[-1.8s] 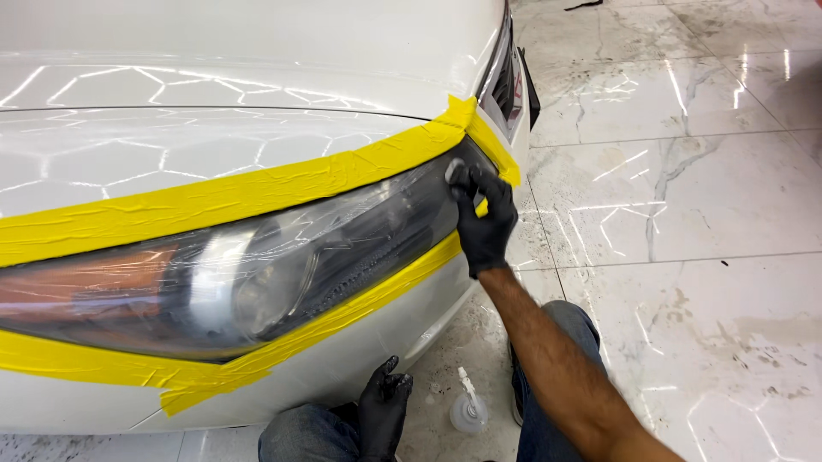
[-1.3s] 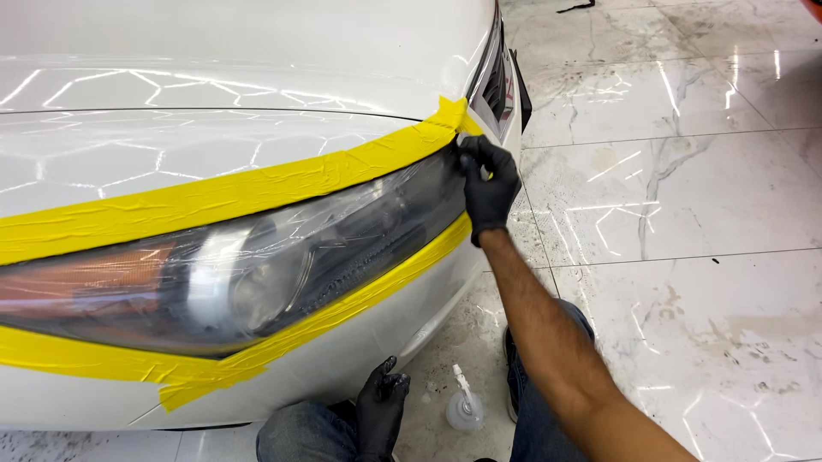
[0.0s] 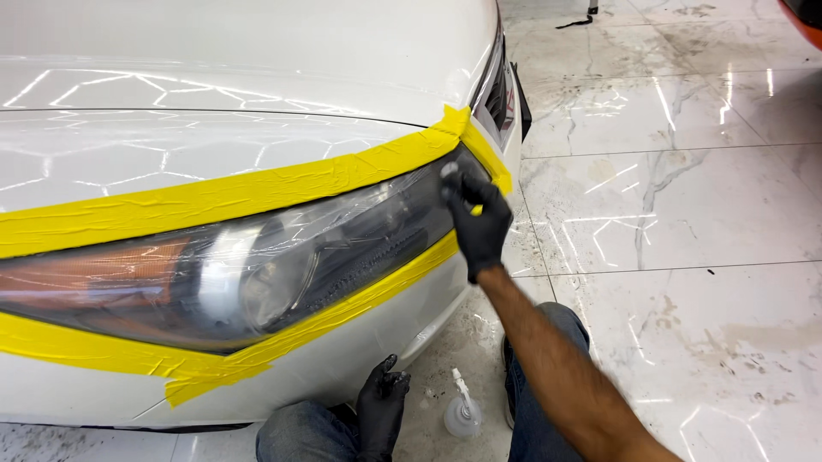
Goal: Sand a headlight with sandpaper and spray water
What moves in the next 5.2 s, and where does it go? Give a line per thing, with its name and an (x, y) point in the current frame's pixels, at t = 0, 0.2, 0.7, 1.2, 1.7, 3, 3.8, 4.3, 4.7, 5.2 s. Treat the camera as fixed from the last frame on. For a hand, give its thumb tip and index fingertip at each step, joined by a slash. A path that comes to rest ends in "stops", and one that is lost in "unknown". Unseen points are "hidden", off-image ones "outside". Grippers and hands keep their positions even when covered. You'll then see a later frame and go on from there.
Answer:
small folded dark gray sandpaper: (450, 175) (469, 162) (457, 234) (444, 282) (439, 300) (461, 203) (466, 155) (436, 173) (459, 154) (451, 155)
left hand: (404, 379)/(396, 357) (406, 379)/(397, 360) (430, 341)/(423, 324) (457, 304)/(442, 294) (452, 321)/(419, 302) (430, 363)/(385, 322) (416, 369)/(398, 342) (424, 374)/(410, 347) stops
right hand: (450, 186)/(464, 174) (467, 169)/(484, 158) (474, 234)/(469, 216) (463, 291)/(451, 267) (483, 299)/(450, 281) (456, 223)/(467, 206) (464, 163)/(474, 165) (442, 179)/(454, 170) (455, 158)/(468, 153) (451, 162)/(462, 151)

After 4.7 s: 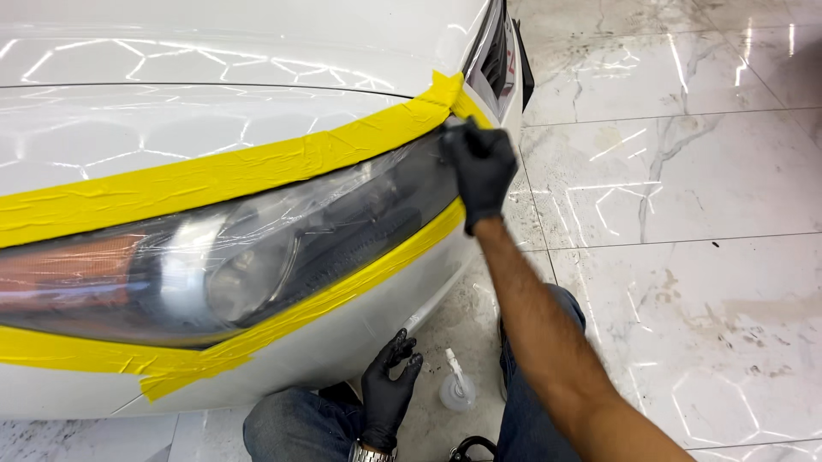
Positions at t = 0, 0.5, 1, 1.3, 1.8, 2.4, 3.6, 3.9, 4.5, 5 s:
small folded dark gray sandpaper: (452, 131) (444, 132) (452, 130) (452, 139) (466, 150) (478, 142) (471, 153) (468, 154) (474, 169) (462, 185)
left hand: (418, 360)/(403, 333) (415, 358)/(398, 330) (416, 359)/(399, 330) (414, 357)/(399, 329) (413, 357)/(398, 328) (414, 361)/(400, 332) (445, 128)/(420, 65) (436, 102)/(407, 59) (419, 111)/(402, 73) (400, 89)/(398, 50)
right hand: (448, 136)/(463, 130) (443, 141)/(455, 128) (452, 125)/(466, 120) (454, 118)/(465, 122) (463, 136)/(472, 136) (471, 150)/(489, 143) (466, 156)/(481, 150) (465, 154)/(478, 148) (473, 161)/(486, 159) (463, 174)/(474, 179)

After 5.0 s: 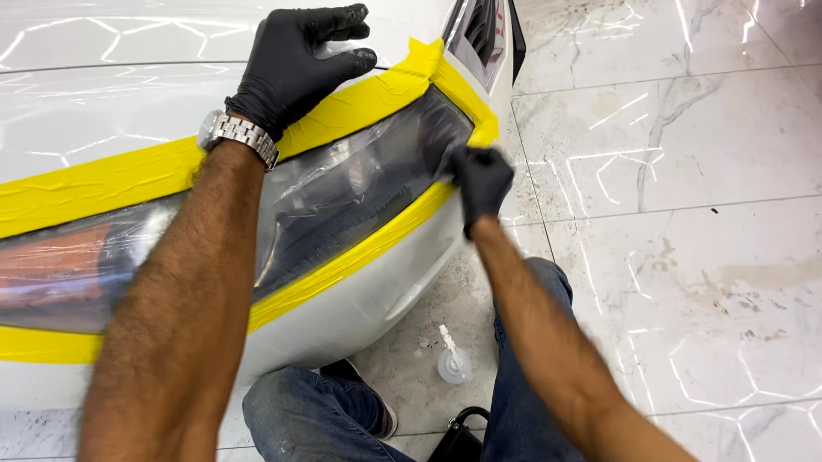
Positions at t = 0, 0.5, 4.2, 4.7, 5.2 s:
small folded dark gray sandpaper: (448, 160) (420, 196) (260, 292) (394, 195) (432, 160)
left hand: (373, 60)/(368, 16) (107, 79)/(97, 58) outside unknown
right hand: (448, 148)/(461, 153) (427, 176)/(438, 179) (274, 280)/(289, 285) (382, 196)/(400, 202) (423, 166)/(437, 166)

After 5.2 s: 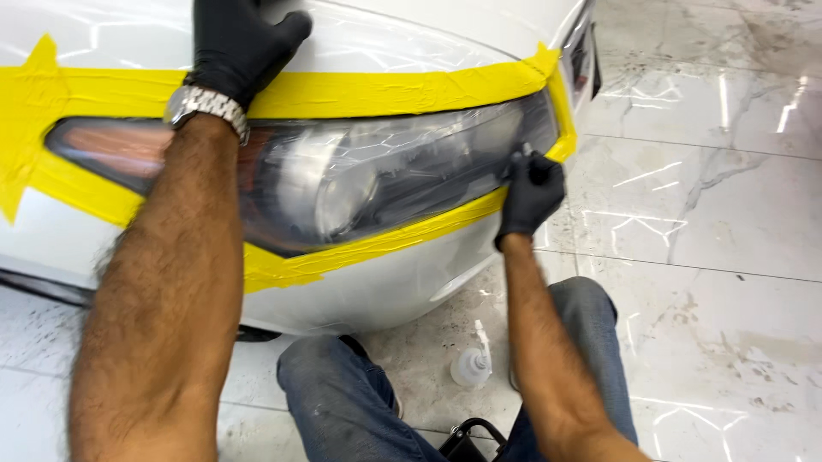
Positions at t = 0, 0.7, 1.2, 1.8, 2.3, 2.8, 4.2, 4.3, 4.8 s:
small folded dark gray sandpaper: (521, 154) (376, 195) (379, 205) (395, 205) (448, 162) (489, 138) (545, 131) (537, 102) (512, 117)
right hand: (511, 158)/(525, 160) (375, 218)/(384, 210) (399, 190)/(409, 195) (398, 211)/(412, 215) (452, 167)/(467, 167) (489, 146)/(500, 149) (554, 116)/(559, 120) (544, 104)/(552, 106) (513, 123)/(525, 128)

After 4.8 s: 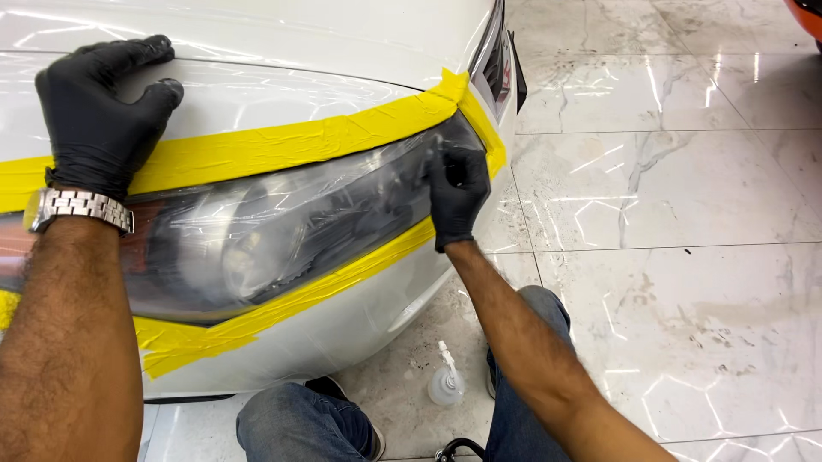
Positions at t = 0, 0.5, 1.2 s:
small folded dark gray sandpaper: (435, 145) (450, 161) (407, 181)
right hand: (437, 151)/(449, 154) (457, 155)/(466, 160) (417, 177)/(426, 179)

